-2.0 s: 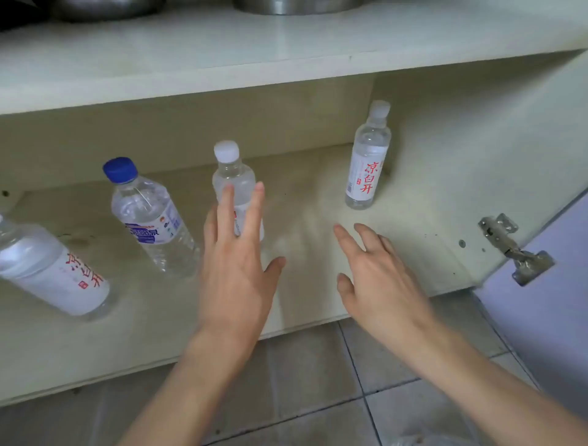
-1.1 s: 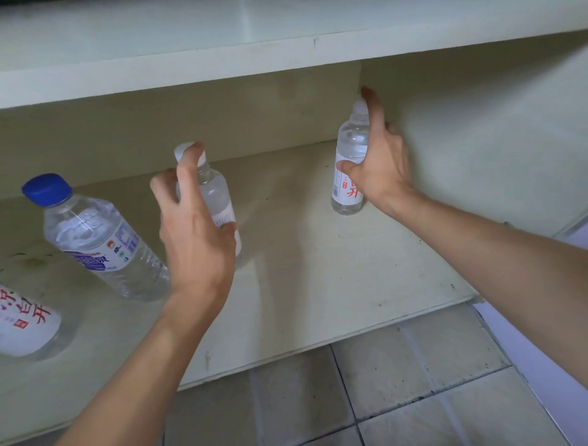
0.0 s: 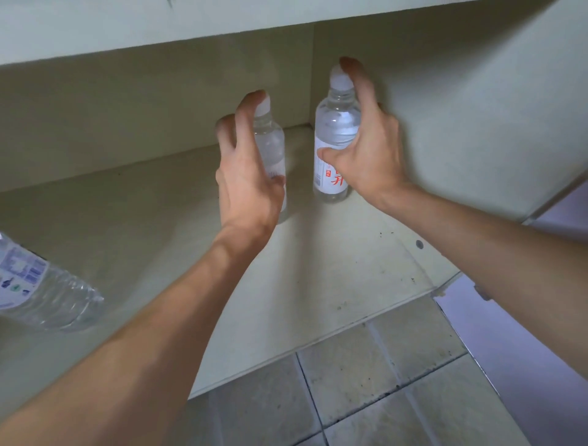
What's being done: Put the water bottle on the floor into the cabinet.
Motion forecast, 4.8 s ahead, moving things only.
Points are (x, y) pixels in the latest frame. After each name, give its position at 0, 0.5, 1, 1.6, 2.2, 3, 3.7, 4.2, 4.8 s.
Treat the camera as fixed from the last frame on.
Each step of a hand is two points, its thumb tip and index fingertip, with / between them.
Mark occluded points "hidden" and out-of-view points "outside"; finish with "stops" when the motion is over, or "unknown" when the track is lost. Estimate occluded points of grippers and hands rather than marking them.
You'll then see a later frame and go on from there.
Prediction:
white-capped bottle with red characters: (335, 138) (355, 145) (356, 142) (357, 143) stops
white-capped bottle with red characters: (269, 156) (306, 150) (324, 145) (323, 145) (315, 154) stops
blue-capped bottle: (37, 290) (37, 290) (37, 290) (37, 290) (37, 290) outside outside (123, 248) (260, 201)
white-capped bottle with red characters: outside outside outside outside outside outside outside outside (159, 241)
left hand: (275, 182)/(257, 101) (305, 171)/(300, 91) (337, 158)/(324, 84) (325, 181)/(321, 90) (185, 277)/(144, 213) outside outside (62, 305)/outside (191, 236)/(132, 162)
right hand: (325, 147)/(351, 62) (343, 148)/(377, 70) (342, 149)/(375, 71) (348, 174)/(384, 109) (195, 262)/(184, 202) outside outside (128, 254)/(92, 163) (258, 207)/(264, 119)

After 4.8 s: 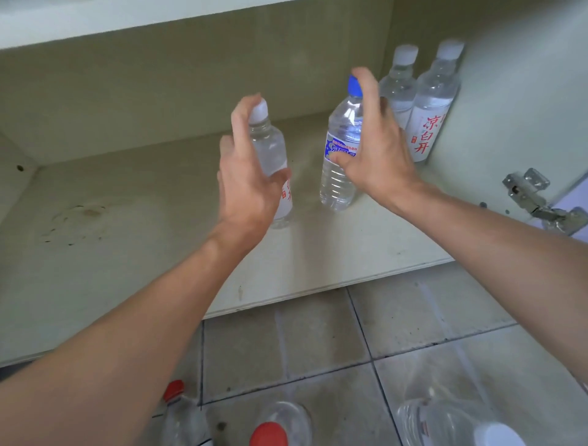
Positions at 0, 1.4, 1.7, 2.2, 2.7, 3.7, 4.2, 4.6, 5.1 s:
blue-capped bottle: (344, 147) (330, 121) stops
white-capped bottle with red characters: (270, 166) (290, 126) stops
red-capped bottle with red label: (280, 427) (280, 427) (280, 427) (280, 427) (280, 427) (280, 427) (284, 405) (285, 392) (314, 376)
white-capped Wahaha bottle: (455, 423) (455, 423) (455, 423) (455, 423) (455, 423) (460, 439) (453, 425) (448, 416) (454, 401)
left hand: (285, 173)/(256, 104) (302, 131)/(278, 65) (310, 128)/(277, 58) (325, 216)/(295, 159) (329, 320)/(280, 254) outside/(280, 413) (311, 444)/(278, 381) (309, 427)/(279, 349) (333, 399)/(328, 324)
right hand: (339, 156)/(356, 76) (323, 132)/(338, 55) (320, 134)/(343, 45) (326, 192)/(337, 138) (375, 302)/(383, 241) outside/(497, 404) (420, 430)/(487, 394) (418, 425)/(470, 383) (418, 410)/(471, 356)

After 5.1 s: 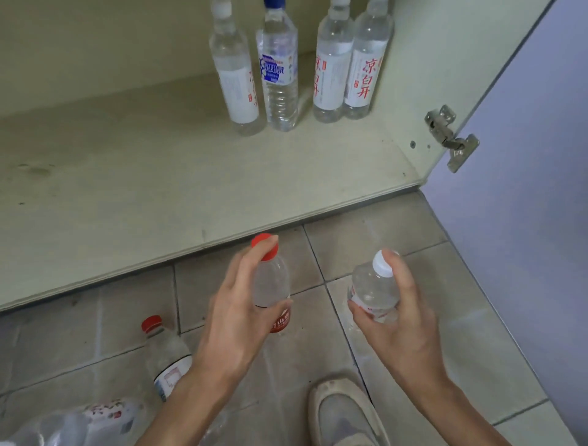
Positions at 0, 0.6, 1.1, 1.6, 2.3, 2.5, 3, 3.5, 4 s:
red-capped bottle with red label: (270, 285) (339, 131) (342, 129) (345, 116) (347, 89) (348, 81) (350, 77) (328, 102) (328, 102)
white-capped Wahaha bottle: (375, 290) (393, 122) (393, 122) (390, 114) (385, 81) (384, 75) (384, 71) (383, 64) (383, 64)
left hand: (287, 302)/(274, 238) (359, 160)/(358, 61) (338, 159)/(358, 58) (333, 140)/(356, 46) (344, 115)/(359, 16) (344, 108)/(358, 11) (346, 102)/(357, 1) (270, 182)/(237, 129) (114, 308)/(49, 274)
right hand: (352, 303)/(385, 253) (370, 132)/(423, 40) (376, 155)/(425, 47) (377, 138)/(417, 38) (374, 105)/(409, 7) (371, 98)/(405, 2) (374, 94)/outside (309, 162)/(318, 112) (188, 295)/(180, 247)

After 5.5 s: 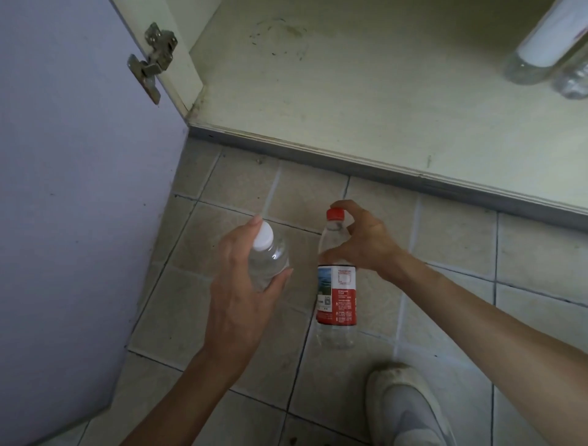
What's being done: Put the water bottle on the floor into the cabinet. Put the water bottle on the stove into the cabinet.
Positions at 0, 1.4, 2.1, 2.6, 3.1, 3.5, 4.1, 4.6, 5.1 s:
red-capped bottle with red label: (336, 280) outside outside outside outside outside outside stops
white-capped bottle with white label: (267, 259) outside outside outside outside outside outside stops
left hand: (291, 275)/(259, 220) outside (570, 129)/outside (583, 87)/outside outside outside (567, 71)/outside outside unknown
right hand: (320, 257)/(330, 210) outside outside outside outside outside outside outside unknown

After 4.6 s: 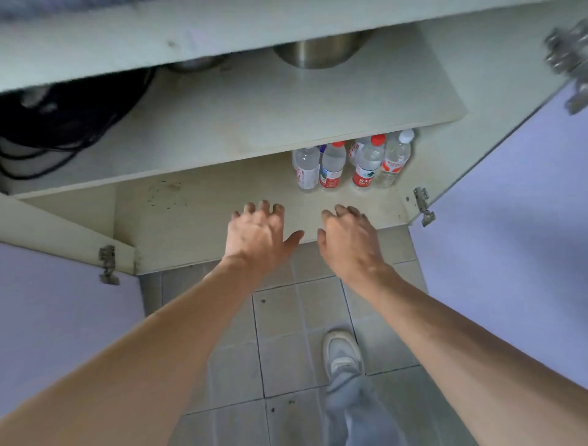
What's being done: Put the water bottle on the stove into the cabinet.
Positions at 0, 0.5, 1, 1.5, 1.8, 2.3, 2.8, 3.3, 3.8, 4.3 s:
right hand: (325, 227)/(330, 226) outside unknown

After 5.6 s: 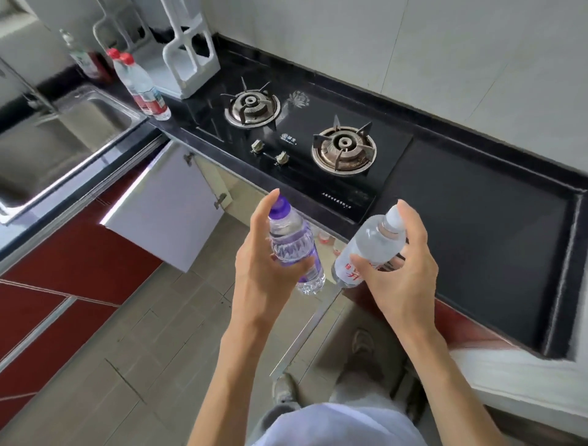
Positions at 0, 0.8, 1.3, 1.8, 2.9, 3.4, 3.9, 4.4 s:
purple-capped bottle with purple label: (295, 246) (123, 337) (90, 271) (49, 202) (179, 188) (214, 218) (240, 232) (265, 225)
white-capped bottle with red characters: (369, 248) (245, 351) (194, 300) (128, 267) (197, 203) (229, 232) (251, 241) (278, 238)
left hand: (315, 258)/(273, 194) (151, 359)/(14, 315) (99, 294)/(24, 219) (46, 217)/(1, 144) (177, 195)/(177, 146) (213, 225)/(214, 192) (241, 239)/(241, 214) (265, 234)/(266, 214)
right hand: (350, 259)/(399, 205) (232, 368)/(257, 303) (185, 314)/(212, 258) (126, 277)/(139, 231) (193, 216)/(203, 173) (224, 240)/(234, 213) (248, 245)/(256, 227) (276, 240)/(283, 226)

